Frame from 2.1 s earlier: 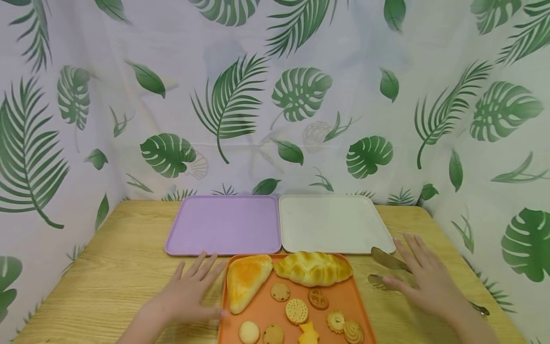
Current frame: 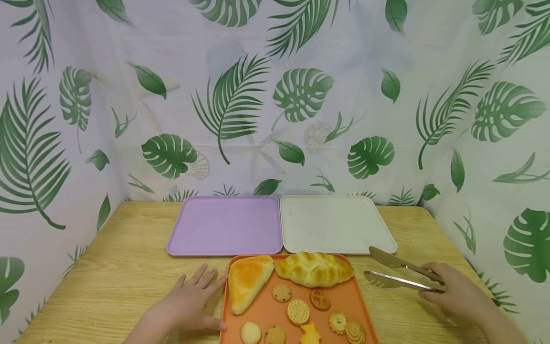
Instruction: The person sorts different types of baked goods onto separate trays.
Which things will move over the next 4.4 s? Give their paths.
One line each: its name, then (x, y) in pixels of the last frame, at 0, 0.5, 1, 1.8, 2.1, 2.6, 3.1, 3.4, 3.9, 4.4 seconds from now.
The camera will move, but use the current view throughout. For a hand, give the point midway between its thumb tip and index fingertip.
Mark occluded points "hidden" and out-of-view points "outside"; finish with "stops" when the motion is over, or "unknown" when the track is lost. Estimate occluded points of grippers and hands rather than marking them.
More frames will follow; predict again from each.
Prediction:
metal tongs: (421, 279) (421, 267) (405, 258) (383, 264) (381, 263) (381, 260) (386, 249) (388, 242) (367, 220) (333, 204)
golden croissant: (315, 269) (315, 269) (315, 269) (315, 269) (314, 269) (313, 268) (315, 257) (314, 247) (299, 228) (273, 213)
right hand: (414, 273) (414, 262) (393, 257) (378, 263) (375, 264) (376, 262) (380, 253) (380, 244) (365, 226) (336, 210)

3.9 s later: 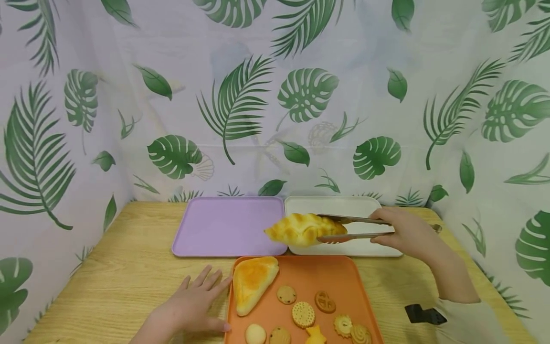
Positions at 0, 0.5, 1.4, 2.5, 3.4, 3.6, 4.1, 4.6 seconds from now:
metal tongs: (376, 227) (341, 211) (292, 203) (295, 199) (324, 217) (328, 225) (323, 247) (304, 258)
golden croissant: (304, 229) (277, 214) (244, 204) stops
right hand: (371, 228) (341, 211) (300, 204) (302, 198) (325, 214) (328, 222) (325, 240) (311, 247)

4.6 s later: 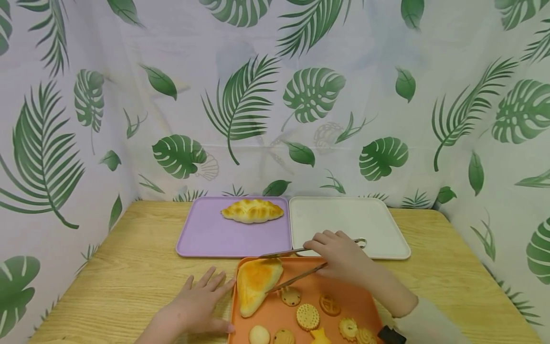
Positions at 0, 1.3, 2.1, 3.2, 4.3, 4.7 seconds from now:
metal tongs: (310, 261) (318, 247) (304, 219) (250, 214) (253, 216) (277, 215)
triangular bread: (256, 283) (266, 266) (250, 231) (212, 227) (206, 232) (206, 232)
right hand: (317, 250) (325, 242) (309, 219) (261, 210) (266, 213) (286, 214)

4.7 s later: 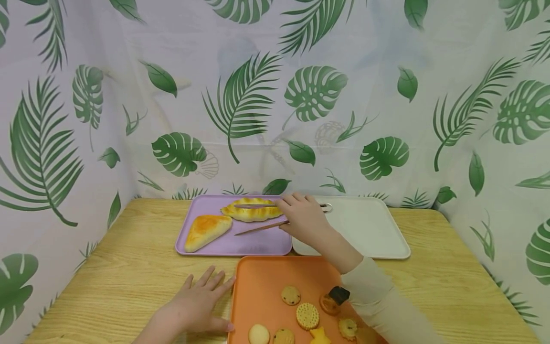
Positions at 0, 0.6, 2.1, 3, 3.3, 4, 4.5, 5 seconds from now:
metal tongs: (278, 214) (323, 224) (422, 317) (427, 335) (425, 329) (424, 291) (425, 266) (428, 246)
swirl cookie: (366, 337) (366, 337) (366, 337) (366, 336) (363, 329) (365, 288) (368, 263) (375, 240)
right hand: (286, 213) (324, 222) (413, 306) (416, 325) (415, 320) (413, 285) (413, 263) (418, 244)

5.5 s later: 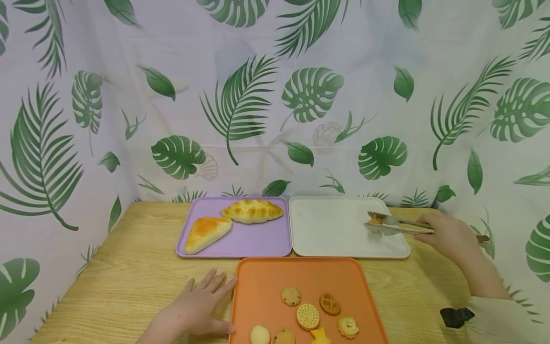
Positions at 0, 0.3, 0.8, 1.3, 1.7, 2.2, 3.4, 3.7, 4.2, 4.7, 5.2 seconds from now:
metal tongs: (419, 226) (410, 216) (400, 210) (402, 209) (406, 215) (409, 233) (409, 300) (404, 310) (400, 315) (396, 308) (397, 284)
swirl cookie: (375, 222) (370, 212) (366, 212) stops
flower-shaped cookie: (348, 327) (348, 327) (348, 327) (348, 327) (348, 327) (348, 327) (348, 327) (348, 327) (348, 327) (346, 318) (347, 293)
right hand: (412, 226) (404, 215) (396, 208) (397, 208) (400, 216) (403, 232) (397, 291) (393, 300) (391, 306) (390, 300) (391, 279)

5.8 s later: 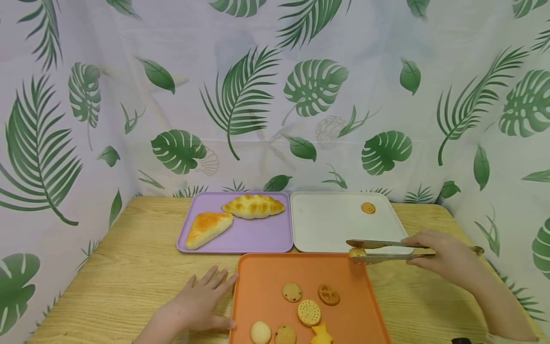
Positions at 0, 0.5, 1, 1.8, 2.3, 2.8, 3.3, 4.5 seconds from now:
metal tongs: (411, 250) (425, 236) (427, 234) (421, 232) (425, 233) (414, 242) (391, 257) (375, 278)
flower-shaped cookie: (358, 253) (372, 236) (379, 230) stops
right hand: (403, 248) (416, 235) (418, 230) (414, 229) (416, 231) (405, 239) (383, 253) (373, 274)

